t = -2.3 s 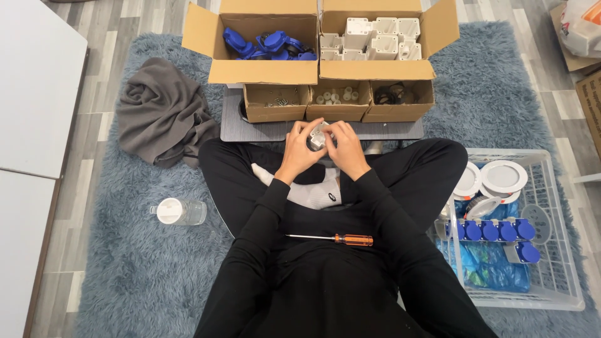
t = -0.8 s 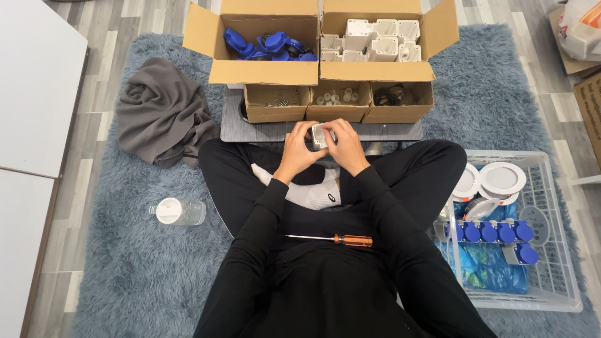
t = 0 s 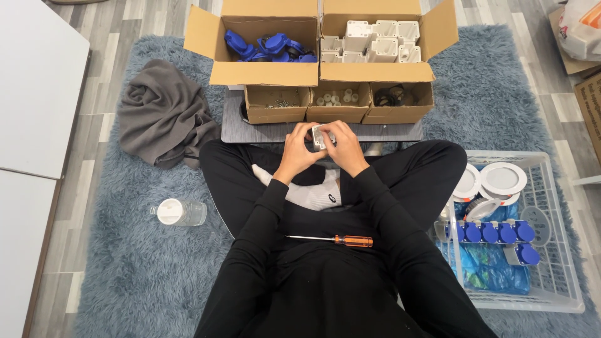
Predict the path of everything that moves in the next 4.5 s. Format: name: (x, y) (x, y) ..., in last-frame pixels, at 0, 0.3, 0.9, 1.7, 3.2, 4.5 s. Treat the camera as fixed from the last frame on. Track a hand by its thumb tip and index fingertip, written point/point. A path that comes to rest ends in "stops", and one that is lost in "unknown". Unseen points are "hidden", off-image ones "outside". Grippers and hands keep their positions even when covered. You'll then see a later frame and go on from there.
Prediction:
white plastic socket housing: (319, 138) (319, 138) (319, 139) (318, 139) (320, 138) (318, 158)
left hand: (328, 155)/(319, 124) (329, 154)/(320, 124) (329, 155)/(320, 125) (328, 154)/(320, 125) (333, 154)/(323, 127) (328, 172)/(321, 150)
right hand: (324, 133)/(320, 130) (324, 133)/(320, 131) (323, 133)/(318, 130) (321, 132)/(317, 128) (323, 130)/(319, 128) (334, 149)/(325, 140)

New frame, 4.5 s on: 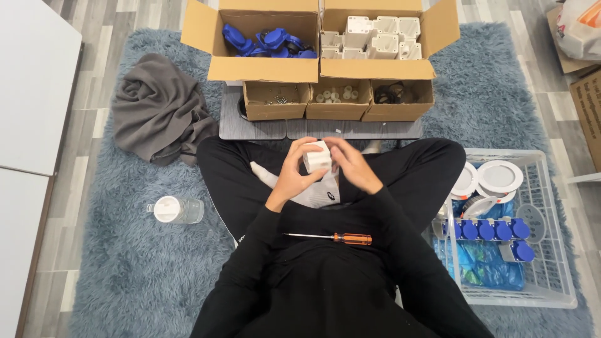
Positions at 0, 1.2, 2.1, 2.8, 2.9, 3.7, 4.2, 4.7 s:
right hand: (333, 148)/(325, 139) (332, 160)/(327, 143) (330, 166)/(330, 140) (328, 169)/(326, 147) (326, 170)/(325, 149) (328, 171)/(329, 145) (333, 166)/(330, 143) (332, 167)/(329, 144)

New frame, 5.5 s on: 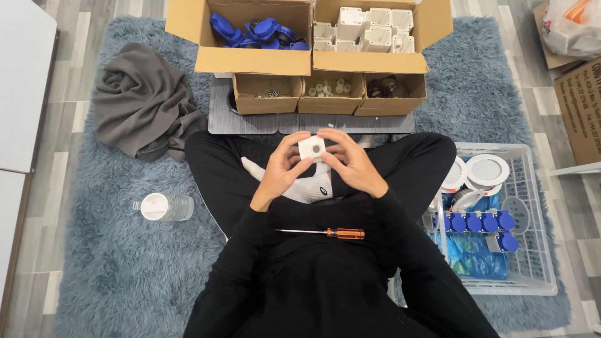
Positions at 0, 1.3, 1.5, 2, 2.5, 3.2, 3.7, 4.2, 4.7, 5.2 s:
white plastic socket housing: (312, 148) (353, 35) stops
white socket with blue cap: (502, 242) (502, 242) (502, 242) (502, 242) (502, 242) (502, 242) (512, 241) (526, 173) (304, 117) (300, 114)
left hand: (312, 160)/(309, 135) (307, 171)/(305, 160) (307, 175)/(306, 165) (299, 181)/(297, 173) (294, 183)/(289, 174) (272, 157)/(263, 158) (295, 180)/(289, 177) (307, 170)/(303, 165) (298, 128)/(301, 113) (300, 120)/(295, 115)
right hand: (324, 155)/(318, 134) (358, 42)/(379, 27) (419, 88)/(438, 74) (505, 223)/(520, 226) (474, 255)/(493, 252) (491, 166)/(503, 158) (496, 237)/(513, 238) (512, 180)/(536, 172) (307, 141)/(311, 117) (302, 134)/(305, 111)

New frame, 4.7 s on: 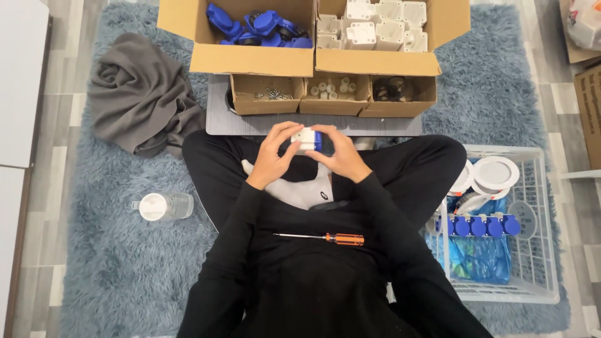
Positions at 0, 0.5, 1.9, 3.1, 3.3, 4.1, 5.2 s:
orange-handled screwdriver: (328, 238) (328, 238) (328, 238) (328, 238) (328, 238) (328, 238) (335, 225)
small white cable gland: hidden hidden (288, 128) (313, 104) (321, 93) hidden hidden
left hand: (300, 142)/(304, 126) (303, 130)/(297, 124) (302, 129)/(297, 120) (326, 110)/(318, 105) (331, 98)/(323, 93) (316, 136)/(312, 125) (315, 138)/(310, 123)
right hand: (310, 153)/(315, 127) (304, 144)/(308, 120) (303, 144)/(307, 118) (303, 144)/(309, 121) (303, 143)/(309, 121) (327, 146)/(328, 129) (355, 232)/(351, 225)

